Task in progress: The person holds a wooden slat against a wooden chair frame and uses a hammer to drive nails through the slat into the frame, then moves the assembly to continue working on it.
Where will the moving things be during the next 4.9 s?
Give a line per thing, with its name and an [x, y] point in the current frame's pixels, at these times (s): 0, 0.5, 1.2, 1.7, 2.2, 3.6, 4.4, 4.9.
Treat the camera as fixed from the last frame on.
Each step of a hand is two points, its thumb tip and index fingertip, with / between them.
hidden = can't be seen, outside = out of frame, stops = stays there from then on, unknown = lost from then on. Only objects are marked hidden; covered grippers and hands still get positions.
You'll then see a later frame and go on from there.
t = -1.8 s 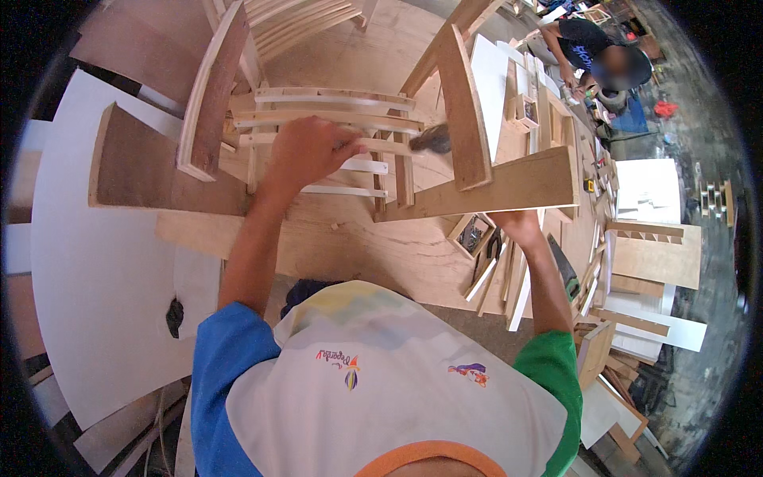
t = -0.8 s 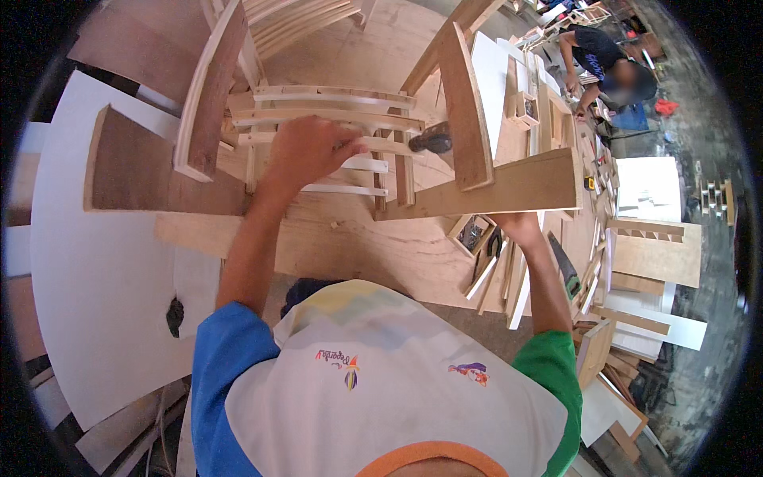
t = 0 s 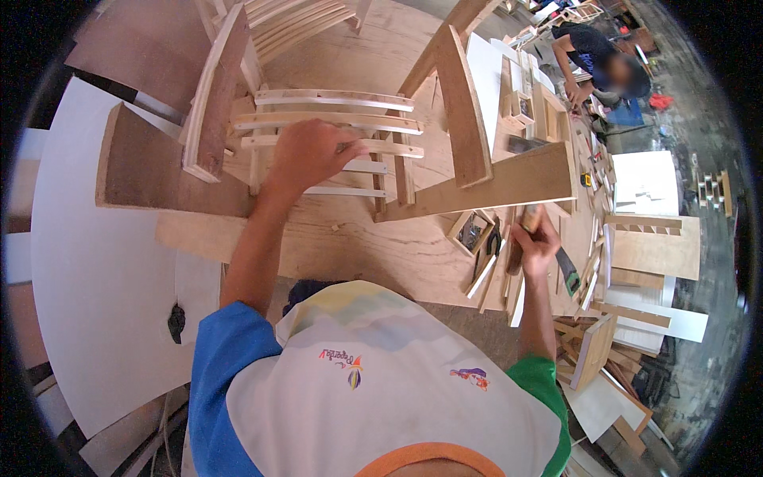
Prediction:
hammer with wooden handle: [532, 191] [479, 265] [385, 195] [322, 179] [320, 174] [321, 166] [320, 158] [319, 164]
left hand: [366, 151]/[355, 140] [351, 195]/[349, 179] [267, 221]/[213, 185] [276, 187]/[257, 160] [271, 192]/[252, 162] [271, 188]/[259, 174] [271, 189]/[257, 161] [272, 189]/[256, 164]
right hand: [515, 227]/[523, 213] [470, 301]/[480, 281] [391, 251]/[396, 192] [339, 221]/[338, 164] [337, 216]/[337, 160] [345, 216]/[332, 155] [341, 206]/[331, 152] [342, 207]/[330, 153]

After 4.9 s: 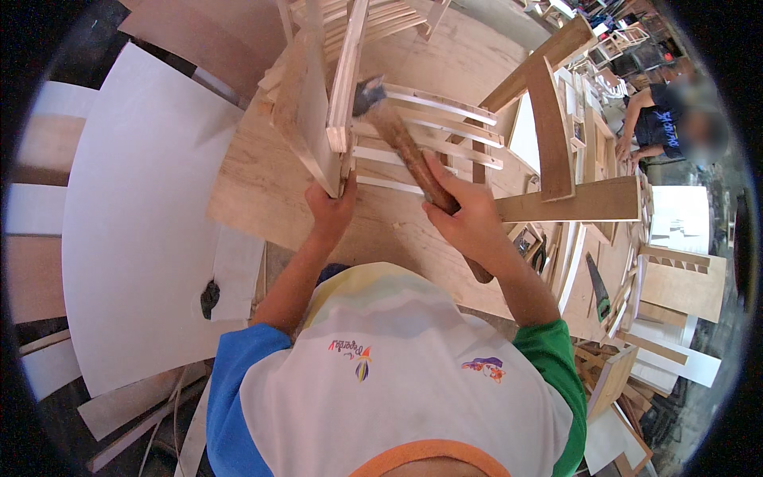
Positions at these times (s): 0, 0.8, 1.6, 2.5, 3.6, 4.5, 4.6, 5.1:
left hand: [351, 176]/[339, 149] [352, 172]/[342, 165] [351, 172]/[343, 165] [352, 173]/[337, 158] [351, 170]/[341, 163] stops

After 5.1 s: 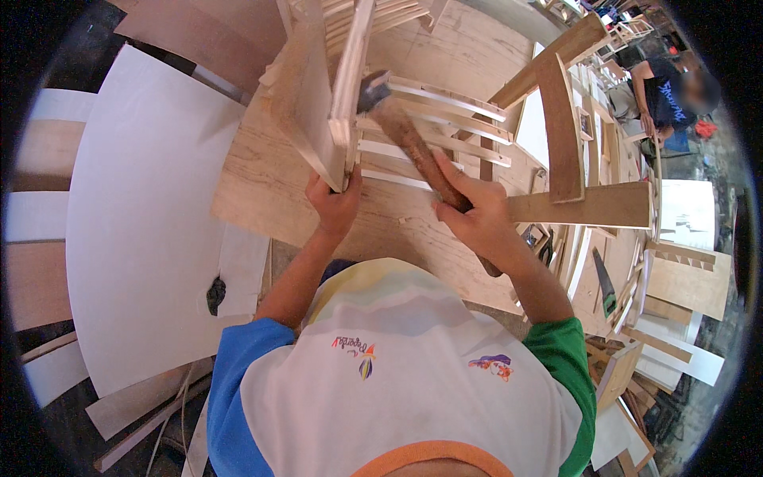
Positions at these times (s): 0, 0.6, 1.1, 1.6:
hammer with wooden handle: [421, 154] [441, 171] [473, 230] [463, 269]
left hand: [356, 167]/[346, 161] [357, 166]/[345, 158] [359, 178]/[342, 131] [345, 236]/[318, 203]
right hand: [439, 203]/[436, 151] [459, 227]/[465, 176] [471, 283]/[486, 241] [463, 308]/[473, 269]

